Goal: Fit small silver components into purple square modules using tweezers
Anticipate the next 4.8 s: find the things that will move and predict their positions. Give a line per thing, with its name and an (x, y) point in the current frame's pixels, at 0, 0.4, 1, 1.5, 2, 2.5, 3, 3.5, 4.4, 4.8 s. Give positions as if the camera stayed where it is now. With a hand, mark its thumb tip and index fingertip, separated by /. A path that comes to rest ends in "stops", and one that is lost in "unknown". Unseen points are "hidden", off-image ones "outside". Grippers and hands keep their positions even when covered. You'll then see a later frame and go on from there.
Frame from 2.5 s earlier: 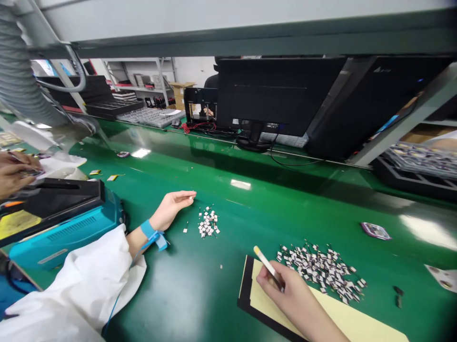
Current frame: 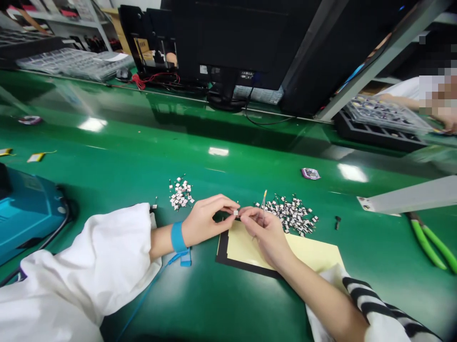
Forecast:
metal tweezers with yellow end: (264, 204) (263, 206) (262, 204) (263, 204) (265, 205) (259, 210) (237, 233) (223, 247) (260, 211) (256, 210)
small silver component: (155, 206) (155, 206) (155, 206) (155, 206) (155, 206) (156, 204) (156, 202) (211, 216) (238, 217) (236, 216)
left hand: (234, 215)/(241, 210) (233, 215)/(243, 204) (235, 216)/(244, 198) (236, 220)/(246, 205) (236, 220)/(240, 200) (178, 186)/(187, 185) (153, 212)/(158, 207) (211, 216)/(217, 215) (235, 219)/(242, 207) (232, 219)/(242, 208)
right hand: (241, 216)/(243, 219) (241, 216)/(241, 219) (240, 217)/(240, 219) (239, 218)/(244, 224) (243, 216)/(248, 221) (256, 210)/(254, 212) (230, 233)/(232, 221) (237, 248)/(231, 236) (243, 217)/(240, 221) (239, 218)/(238, 223)

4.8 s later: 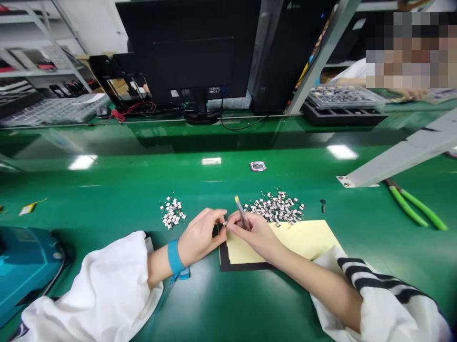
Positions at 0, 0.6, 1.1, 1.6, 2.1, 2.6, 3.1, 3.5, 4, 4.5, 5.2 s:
metal tweezers with yellow end: (242, 214) (244, 217) (245, 209) (244, 214) (245, 212) (247, 213) (240, 216) (233, 228) (224, 240) (222, 242) (246, 209)
small silver component: hidden hidden hidden hidden hidden hidden hidden hidden (178, 202) (219, 212) (228, 215)
left hand: (223, 227)/(227, 215) (226, 230)/(230, 216) (227, 227)/(231, 215) (226, 227)/(230, 216) (226, 228)/(229, 219) (224, 226)/(225, 215) (168, 216)/(174, 210) (163, 214)/(168, 213) (176, 203)/(177, 201) (217, 215)/(220, 212) (225, 223)/(227, 209)
right hand: (228, 225)/(229, 230) (229, 229)/(233, 233) (230, 226)/(234, 229) (229, 226)/(233, 230) (228, 226)/(234, 231) (231, 224)/(234, 228) (239, 219)/(238, 219) (232, 229)/(231, 233) (229, 241)/(225, 225) (235, 240)/(226, 231) (231, 216)/(230, 220)

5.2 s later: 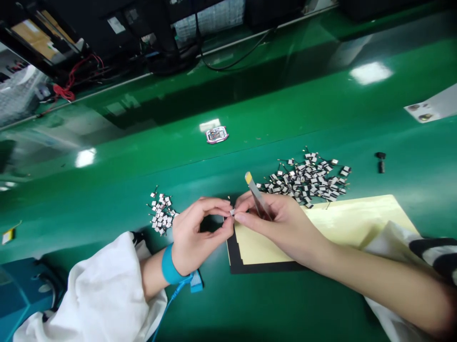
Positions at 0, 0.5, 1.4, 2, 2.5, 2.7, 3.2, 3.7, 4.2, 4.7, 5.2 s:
metal tweezers with yellow end: (258, 199) (261, 198) (261, 200) (266, 193) (274, 182) (281, 172) (283, 188) (271, 211) (284, 219) (305, 270) (285, 233)
purple square module: (217, 135) (217, 135) (217, 135) (217, 135) (217, 135) (217, 135) (183, 143) (219, 210) (220, 215) (219, 214) (222, 216)
small silver component: (232, 212) (233, 213) (233, 215) (231, 217) (249, 202) hidden hidden hidden hidden hidden hidden
left hand: (229, 220)/(228, 205) (229, 221)/(228, 208) (231, 223)/(230, 209) (230, 226)/(224, 209) (218, 224)/(225, 217) (163, 177)/(170, 165) (185, 150)/(182, 131) (222, 225)/(214, 195) (222, 226)/(221, 201) (221, 225)/(219, 223) (225, 233)/(216, 231)
right hand: (236, 214)/(237, 219) (237, 215)/(239, 222) (236, 217)/(237, 221) (238, 220)/(253, 221) (246, 204)/(255, 202) (259, 187)/(264, 185) (263, 173)/(269, 205) (246, 224)/(246, 212) (243, 224)/(234, 219) (251, 254)/(226, 257) (242, 236)/(229, 229)

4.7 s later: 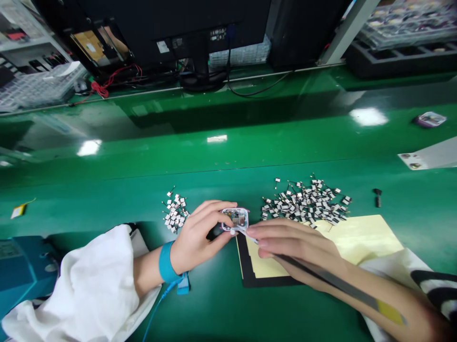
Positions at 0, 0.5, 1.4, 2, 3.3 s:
metal tweezers with yellow end: (318, 273) (298, 243) (307, 244) stops
purple square module: (235, 219) (237, 222) (238, 224) (237, 227) (237, 229)
left hand: (234, 230)/(234, 227) (237, 238)/(230, 234) (237, 242)/(236, 238) (239, 246)/(234, 232) (241, 250)/(233, 230)
right hand: (266, 258)/(249, 253) (255, 242)/(249, 232) (259, 244)/(255, 236) (265, 247)/(265, 243) (265, 248)/(262, 244)

